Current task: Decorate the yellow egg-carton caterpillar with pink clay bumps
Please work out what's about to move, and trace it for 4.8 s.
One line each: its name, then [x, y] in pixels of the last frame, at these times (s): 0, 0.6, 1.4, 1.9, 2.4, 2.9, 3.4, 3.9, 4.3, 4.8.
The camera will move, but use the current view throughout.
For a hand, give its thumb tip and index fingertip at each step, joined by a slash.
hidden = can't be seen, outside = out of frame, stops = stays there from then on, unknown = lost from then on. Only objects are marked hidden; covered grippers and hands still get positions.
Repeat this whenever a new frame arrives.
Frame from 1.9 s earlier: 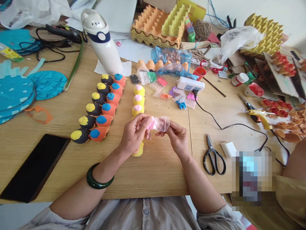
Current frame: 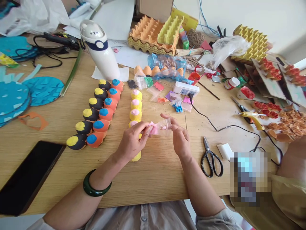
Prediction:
small clear bag of pink clay: [159, 127] [157, 127] [156, 132] [156, 131] [154, 128] [153, 125] [151, 126] [153, 126] [149, 122] [149, 122]
small piece of pink clay: hidden hidden hidden hidden [163, 132] [160, 131] [158, 132] [163, 128] [167, 124] [164, 125]
left hand: [151, 127]/[154, 129] [150, 126]/[151, 129] [154, 130]/[155, 135] [152, 127]/[153, 134] [148, 124]/[148, 133] [145, 123]/[146, 130] [145, 122]/[143, 131] [146, 121]/[144, 128] [141, 119]/[139, 128] [141, 119]/[140, 128]
right hand: [172, 125]/[163, 130] [160, 130]/[156, 127] [155, 133]/[156, 135] [157, 132]/[157, 134] [158, 132]/[160, 133] [161, 126]/[159, 125] [155, 134]/[153, 133] [165, 125]/[161, 128] [169, 121]/[165, 124] [166, 122]/[166, 120]

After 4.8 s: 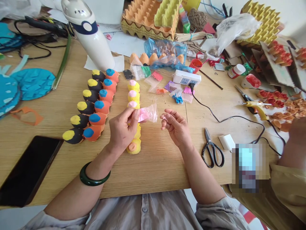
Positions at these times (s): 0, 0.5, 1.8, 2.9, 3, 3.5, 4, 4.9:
small clear bag of pink clay: [147, 114] [151, 117] [146, 117] [146, 117] [146, 117] [145, 116] [148, 118] [149, 120]
left hand: [139, 111]/[137, 121] [141, 115]/[143, 121] [152, 114]/[145, 114] [152, 114]/[145, 114] [152, 114]/[145, 114] [150, 115]/[146, 110] [154, 117]/[150, 117] [154, 119]/[151, 120]
right hand: [165, 113]/[165, 111] [157, 120]/[157, 120] [166, 115]/[165, 109] [165, 113]/[160, 114] [167, 111]/[160, 114] [158, 119]/[159, 120] [158, 122]/[156, 121] [159, 122]/[157, 121]

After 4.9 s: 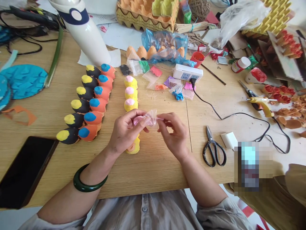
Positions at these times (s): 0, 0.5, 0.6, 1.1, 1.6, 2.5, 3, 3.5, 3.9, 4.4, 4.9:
small clear bag of pink clay: [147, 119] [145, 121] [145, 120] [144, 119] [146, 117] [147, 118] [144, 118] [142, 118] [144, 119] [143, 124] [139, 126]
small piece of pink clay: [159, 119] [158, 121] [157, 120] [165, 117] [167, 114] [168, 114] [164, 116] [157, 119] hidden hidden hidden
left hand: [152, 117]/[149, 118] [151, 117]/[148, 119] [150, 117]/[148, 119] [148, 116]/[146, 119] [148, 115]/[146, 116] [153, 118]/[148, 118] [151, 113]/[146, 115] [149, 115]/[146, 115] [153, 119]/[148, 116] [152, 120]/[149, 122] [145, 115]/[143, 122]
right hand: [158, 121]/[155, 120] [157, 122]/[154, 122] [157, 121]/[154, 121] [164, 119]/[161, 116] [167, 114]/[164, 110] [164, 111]/[161, 115] [165, 111]/[164, 118] [157, 115]/[158, 122] [149, 122]/[154, 125] [143, 128]/[152, 129] [143, 127]/[150, 133]

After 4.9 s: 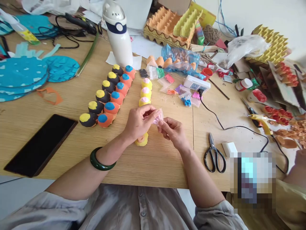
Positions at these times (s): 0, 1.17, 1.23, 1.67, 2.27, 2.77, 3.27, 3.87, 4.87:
small clear bag of pink clay: [157, 118] [157, 116] [157, 120] [156, 119] [174, 89] [166, 86] stops
small piece of pink clay: hidden hidden hidden hidden hidden [163, 118] [161, 119] [158, 125] [156, 119]
left hand: [161, 110]/[157, 117] [165, 113]/[163, 118] [164, 112]/[161, 120] [160, 106]/[158, 113] [142, 106]/[146, 101] [143, 109]/[149, 105] [157, 121]/[158, 113] [159, 124]/[158, 124] [155, 120]/[157, 118]
right hand: [158, 120]/[160, 128] [162, 119]/[164, 126] [161, 119]/[165, 126] [164, 116]/[165, 122] [182, 88]/[181, 88] [162, 111]/[161, 118] [162, 113]/[157, 122] [158, 117]/[158, 133] [157, 120]/[155, 126]

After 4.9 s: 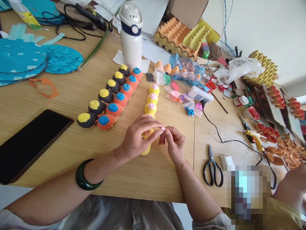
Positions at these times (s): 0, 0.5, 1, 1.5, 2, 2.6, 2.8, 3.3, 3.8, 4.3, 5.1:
small piece of pink clay: hidden hidden hidden hidden [156, 121] [155, 122] [154, 119] [154, 118] [145, 109] stops
left hand: [163, 130]/[165, 127] [162, 129]/[165, 128] [162, 130]/[164, 128] [157, 122]/[156, 121] [157, 123]/[160, 119] [155, 121]/[160, 114] [155, 115]/[157, 116] [154, 114]/[155, 116] [147, 108]/[144, 108] [147, 107]/[144, 114] [148, 108]/[149, 112]
right hand: [164, 130]/[160, 135] [164, 128]/[159, 136] [163, 128]/[159, 135] [164, 126]/[160, 129] [163, 127]/[160, 126] [167, 124]/[162, 125] [167, 125]/[164, 122] [167, 123]/[162, 124] [166, 123]/[161, 126] [163, 125]/[161, 123] [160, 125]/[160, 123]

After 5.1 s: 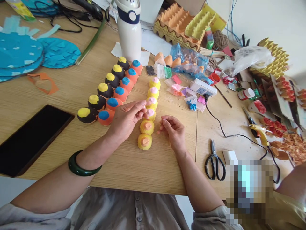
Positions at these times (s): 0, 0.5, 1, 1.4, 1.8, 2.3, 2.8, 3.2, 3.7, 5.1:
yellow egg-carton caterpillar: [151, 109] [151, 109] [151, 109] [151, 109] [151, 109] [151, 109] [151, 109] [154, 108] [156, 109] [157, 107]
small piece of pink clay: [163, 119] [163, 119] [161, 120] [162, 118] [162, 119] [162, 119] [159, 121] [160, 122] [163, 121] [159, 125]
left hand: [149, 102]/[149, 105] [149, 103]/[147, 105] [149, 106]/[149, 106] [144, 107]/[144, 109] [143, 108]/[146, 105] [148, 108]/[149, 111] [141, 125]/[136, 132] [154, 121]/[142, 132] [151, 120]/[150, 123] [158, 122]/[159, 126]
right hand: [162, 119]/[162, 118] [161, 119]/[162, 118] [159, 117]/[160, 118] [161, 117]/[161, 117] [160, 118]/[161, 117] [161, 118]/[161, 117] [158, 120]/[158, 120] [159, 121]/[158, 121] [165, 120]/[162, 120] [161, 129]/[158, 122]

